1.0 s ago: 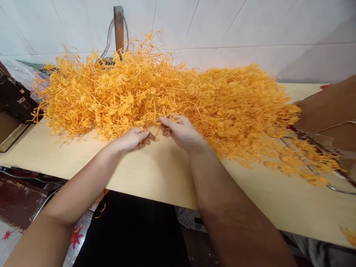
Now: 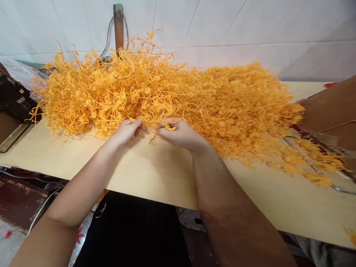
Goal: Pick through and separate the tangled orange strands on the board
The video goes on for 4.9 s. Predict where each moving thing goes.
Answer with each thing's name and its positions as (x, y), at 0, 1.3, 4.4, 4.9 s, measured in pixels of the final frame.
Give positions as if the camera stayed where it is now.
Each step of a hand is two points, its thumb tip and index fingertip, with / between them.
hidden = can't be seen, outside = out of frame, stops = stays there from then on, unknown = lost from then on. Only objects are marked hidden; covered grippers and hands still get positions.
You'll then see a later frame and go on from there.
left hand: (143, 119)/(146, 131) (151, 136)/(147, 149) (114, 129)/(113, 103) (97, 119)/(86, 95)

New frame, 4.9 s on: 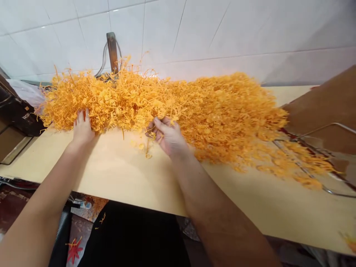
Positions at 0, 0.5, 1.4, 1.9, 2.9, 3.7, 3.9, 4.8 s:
left hand: (96, 130)/(86, 110) (145, 139)/(143, 129) (138, 129)/(136, 133) (132, 135)/(133, 131) (132, 132)/(131, 134) (136, 132)/(134, 142) (136, 132)/(133, 141) (140, 135)/(139, 143)
right hand: (155, 118)/(161, 122) (145, 128)/(148, 128) (133, 137)/(137, 137) (134, 147)/(136, 144) (139, 142)/(139, 139) (133, 143)/(137, 137) (131, 144)/(134, 138) (135, 136)/(142, 134)

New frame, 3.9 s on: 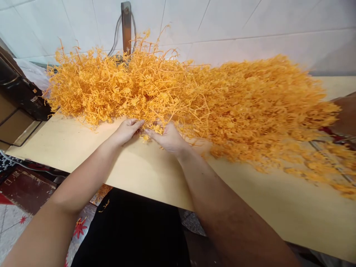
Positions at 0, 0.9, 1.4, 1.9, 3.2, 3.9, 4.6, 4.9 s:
small orange sprig: hidden hidden (140, 133) (119, 123) (151, 140) (159, 170) hidden hidden
left hand: (146, 121)/(141, 130) (150, 124)/(148, 132) (148, 121)/(145, 129) (131, 111)/(122, 127) (164, 142)/(153, 148) (167, 163)/(161, 181) (160, 120)/(152, 119) (156, 121)/(151, 123)
right hand: (140, 132)/(143, 127) (144, 124)/(152, 123) (171, 101)/(164, 125) (198, 96)/(196, 119) (150, 116)/(158, 115) unknown

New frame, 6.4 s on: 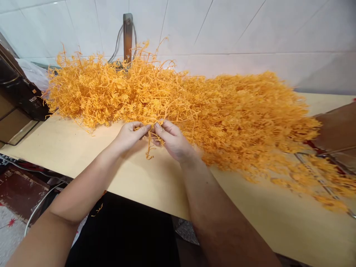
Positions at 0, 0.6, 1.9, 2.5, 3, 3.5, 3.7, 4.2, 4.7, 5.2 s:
left hand: (153, 126)/(146, 135) (159, 133)/(147, 141) outside/(310, 118) (208, 85)/(207, 88) (216, 98)/(232, 95) (159, 130)/(160, 131) (162, 135)/(161, 132) (154, 122)/(154, 124) (162, 130)/(163, 132) (169, 129)/(168, 132)
right hand: (154, 125)/(153, 130) (153, 123)/(161, 135) unknown

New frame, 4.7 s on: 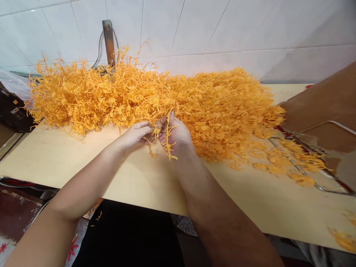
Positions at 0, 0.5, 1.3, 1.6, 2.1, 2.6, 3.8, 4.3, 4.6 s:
left hand: (152, 131)/(152, 133) (158, 129)/(158, 132) (152, 128)/(154, 136) (146, 125)/(139, 137) (152, 139)/(159, 134) (172, 136)/(161, 140) (159, 134)/(165, 132) (158, 131)/(159, 132) (160, 137)/(163, 140)
right hand: (171, 105)/(163, 121) (159, 111)/(157, 124) (169, 105)/(161, 121) (171, 107)/(175, 125) (176, 108)/(161, 109) (170, 108)/(155, 111) (164, 119)/(163, 125) (155, 127)/(157, 125) (174, 116)/(176, 121)

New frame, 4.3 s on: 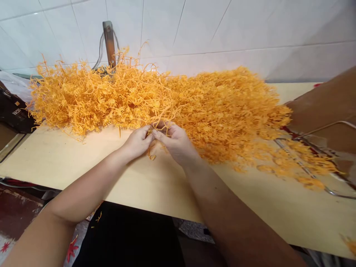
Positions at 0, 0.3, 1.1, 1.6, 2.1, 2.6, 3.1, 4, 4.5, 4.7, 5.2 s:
small orange sprig: hidden hidden hidden hidden hidden hidden (160, 144) (156, 137) (239, 105) hidden hidden
left hand: (158, 132)/(159, 133) (161, 138)/(164, 141) (133, 124)/(134, 129) (141, 127)/(138, 131) (138, 126)/(137, 130) (153, 132)/(155, 136) (159, 145)/(160, 146) (162, 144)/(154, 149) (228, 112)/(231, 115) (265, 111)/(266, 102) (134, 129)/(141, 126)
right hand: (155, 127)/(157, 125) (175, 116)/(177, 122) (162, 126)/(162, 122) (139, 128)/(143, 120) (136, 118)/(144, 132) (159, 113)/(155, 117) (171, 103)/(169, 112) (162, 108)/(160, 115) unknown

